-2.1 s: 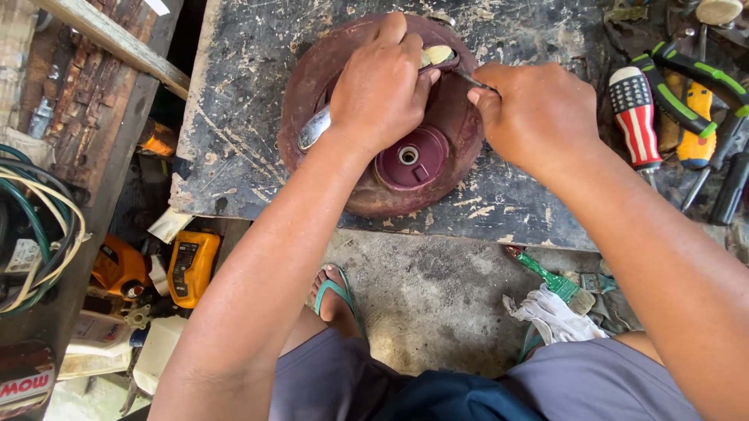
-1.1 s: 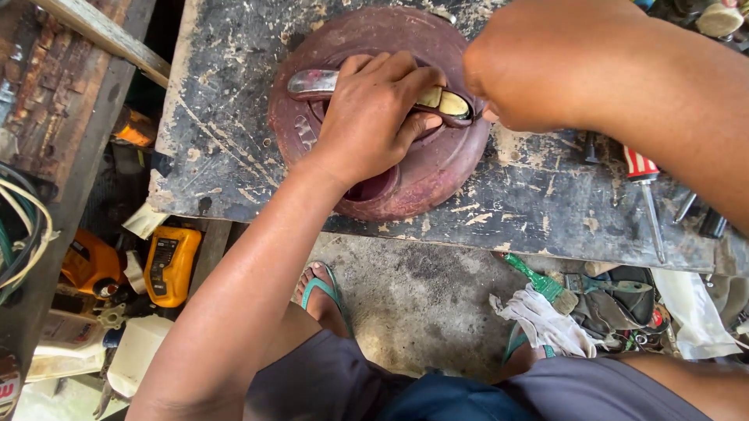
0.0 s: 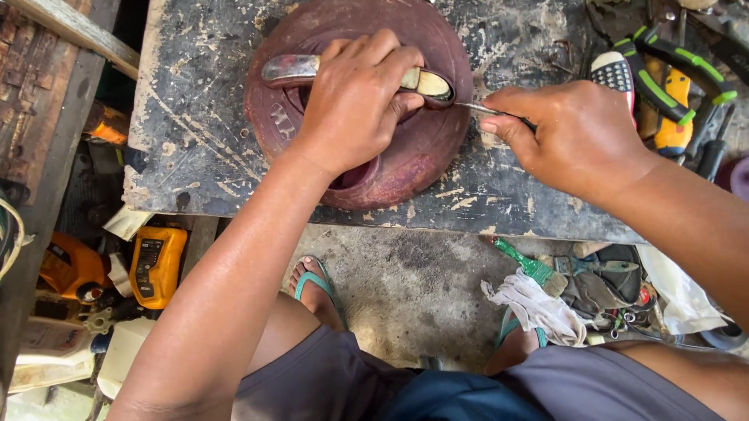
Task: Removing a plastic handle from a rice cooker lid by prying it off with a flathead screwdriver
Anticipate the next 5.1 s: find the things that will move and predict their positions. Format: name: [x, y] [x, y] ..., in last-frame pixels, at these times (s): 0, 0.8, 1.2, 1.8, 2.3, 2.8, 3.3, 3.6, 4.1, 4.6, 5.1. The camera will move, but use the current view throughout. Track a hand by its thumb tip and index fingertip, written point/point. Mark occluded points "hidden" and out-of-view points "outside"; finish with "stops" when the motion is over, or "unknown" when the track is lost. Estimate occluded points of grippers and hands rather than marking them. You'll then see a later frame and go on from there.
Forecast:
maroon rice cooker lid: [359, 101] [358, 100] [343, 73] [350, 81] [353, 82] [353, 82] [353, 84] [355, 85] [352, 82] [340, 80] [353, 94]
black-handled flathead screwdriver: [506, 115] [505, 111] [544, 99] [464, 156] [440, 122] [438, 144] [450, 145] [442, 116] [419, 127] [423, 147] [464, 132]
left hand: [420, 100]/[418, 66] [420, 97]/[416, 68] [397, 33]/[379, 17] [337, 12]/outside [344, 42]/outside [355, 52]/outside [354, 53]/outside [353, 54]/outside [353, 52]/outside [355, 74]/[351, 17] [397, 99]/[378, 60]
right hand: [485, 121]/[484, 108] [487, 125]/[489, 109] [531, 112]/[535, 79] [466, 167]/[455, 137] [451, 130]/[431, 127] [464, 165]/[447, 157] [450, 143]/[438, 129] [450, 115]/[430, 117] [418, 131]/[428, 134] [427, 170]/[432, 145] [466, 141]/[458, 112]

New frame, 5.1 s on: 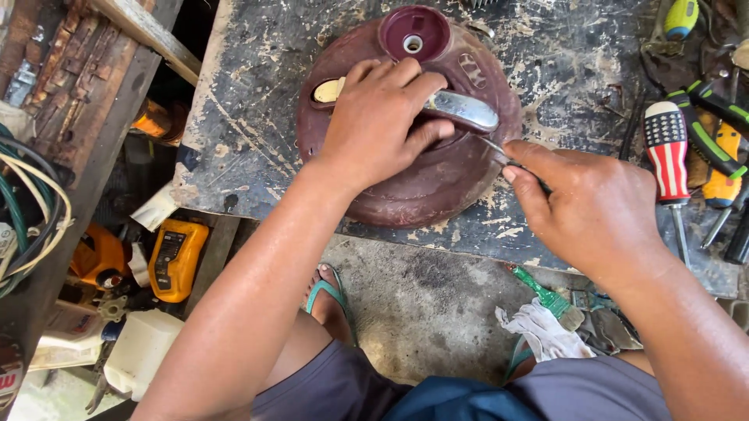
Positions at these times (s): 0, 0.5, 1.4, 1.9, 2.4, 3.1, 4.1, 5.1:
maroon rice cooker lid: [408, 117] [408, 117] [420, 118] [419, 119] [418, 118] [408, 117] [414, 129] [424, 122]
black-handled flathead screwdriver: [513, 164] [499, 160] [527, 143] [547, 145] [551, 146] [527, 99] [571, 166] [535, 178]
left hand: [450, 126]/[436, 87] [454, 115]/[435, 92] [449, 118]/[456, 101] [375, 71]/[370, 67] [430, 97]/[420, 74] [461, 122]/[431, 89] [438, 156]/[442, 112] [454, 143]/[429, 135]
right hand: [516, 172]/[507, 143] [505, 176]/[499, 148] [532, 162]/[522, 133] [543, 162]/[547, 122] [548, 156]/[552, 127] [538, 105]/[533, 107] [553, 180]/[550, 152] [521, 195]/[494, 186]

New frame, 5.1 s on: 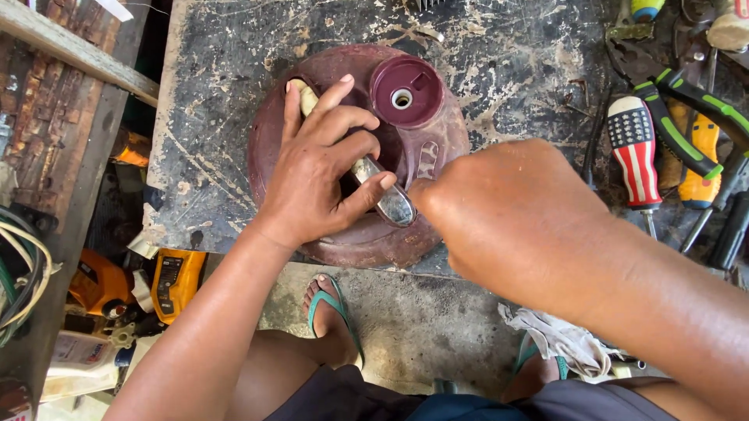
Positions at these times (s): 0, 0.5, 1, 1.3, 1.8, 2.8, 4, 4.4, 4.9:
maroon rice cooker lid: [359, 156] [355, 167] [343, 167] [339, 166] [338, 169] [340, 162] [352, 149] [351, 149] [360, 165]
black-handled flathead screwdriver: [486, 200] [471, 206] [462, 222] [463, 220] [433, 214] [466, 229] hidden [450, 227] [530, 211]
left hand: [390, 175]/[373, 164] [391, 174]/[373, 157] [390, 176]/[373, 157] [389, 175]/[373, 162] [389, 182]/[375, 160] [391, 179]/[373, 164] [394, 171]/[375, 156] [394, 173]/[375, 158] [400, 142]/[363, 147]
right hand: [471, 220]/[445, 211] [472, 221]/[458, 194] [476, 236]/[467, 220] [466, 238]/[477, 224] [500, 227]/[490, 239] [460, 242]/[459, 218] [493, 224]/[483, 249] [452, 250]/[448, 224] [511, 225]/[520, 181]

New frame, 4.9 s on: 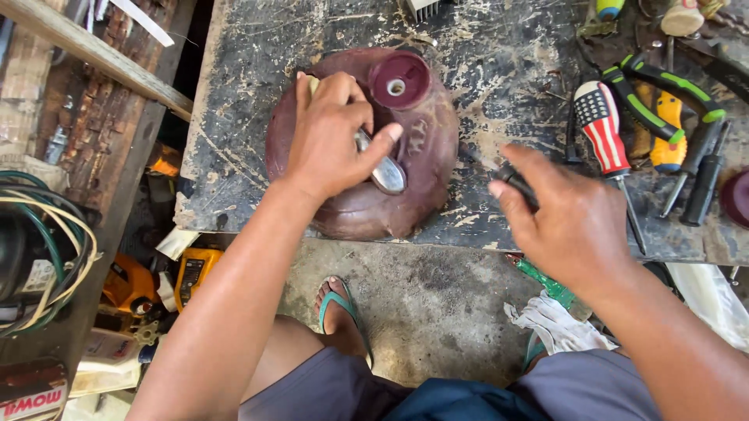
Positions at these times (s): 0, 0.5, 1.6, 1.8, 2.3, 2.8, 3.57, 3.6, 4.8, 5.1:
maroon rice cooker lid: [363, 143] [266, 84] [284, 73] [291, 74] [298, 64] [354, 114] [341, 137] [339, 136] [392, 109] [376, 107]
black-handled flathead screwdriver: [511, 178] [500, 166] [451, 187] [406, 219] [421, 207] [456, 159] [458, 202] [456, 201] [480, 127] [466, 101]
left hand: [396, 121]/[366, 132] [202, 31]/[261, 20] [201, 50]/[252, 52] [207, 54]/[257, 66] [220, 45]/[269, 65] [325, 50]/[323, 83] [411, 210]/[412, 131] [410, 209]/[411, 131] [446, 102]/[416, 49] [424, 98]/[406, 23]
right hand: [495, 190]/[502, 153] [496, 180]/[500, 142] [449, 195]/[436, 171] [411, 228]/[398, 197] [433, 219]/[415, 193] [458, 175]/[454, 144] [460, 215]/[459, 194] [459, 215]/[458, 195] [479, 142]/[477, 120] [479, 124]/[462, 94]

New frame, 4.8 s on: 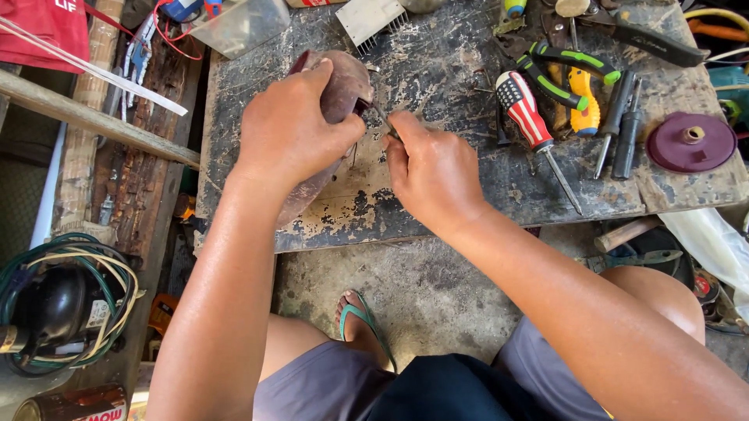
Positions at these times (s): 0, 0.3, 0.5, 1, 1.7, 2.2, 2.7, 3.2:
maroon rice cooker lid: [318, 131] [303, 133] [299, 138] [278, 145] [285, 151] [288, 160] [294, 130] [280, 119]
black-handled flathead screwdriver: [392, 131] [372, 113] [355, 123] hidden hidden hidden [350, 151] [366, 110]
left hand: [354, 118]/[331, 83] [333, 118]/[316, 66] [321, 133]/[313, 71] [298, 145]/[301, 73] [348, 169]/[334, 105] [354, 188]/[337, 116] [312, 166]/[304, 96] [303, 117]/[313, 54]
right hand: [394, 143]/[389, 126] [389, 129]/[367, 109] [380, 124]/[372, 123] [355, 132]/[354, 117] [405, 165]/[395, 146] [419, 176]/[401, 156] [350, 163]/[358, 143] [361, 122]/[355, 95]

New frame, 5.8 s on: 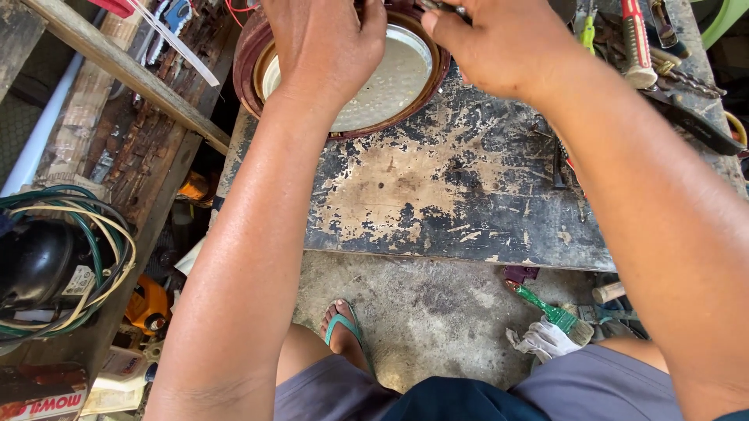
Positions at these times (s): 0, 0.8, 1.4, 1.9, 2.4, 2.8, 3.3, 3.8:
maroon rice cooker lid: hidden hidden hidden [335, 75] [311, 79] [295, 74] [290, 73] [287, 73]
black-handled flathead screwdriver: [445, 8] [447, 37] [444, 56] [441, 72] [391, 91] [402, 100] [400, 91] [386, 94]
right hand: [431, 19]/[428, 7] [448, 46]/[455, 45] [446, 64]/[467, 60] [430, 93]/[455, 78] [394, 116]/[409, 97] [396, 124]/[406, 118] [394, 96]/[407, 84] [383, 105]/[388, 91]

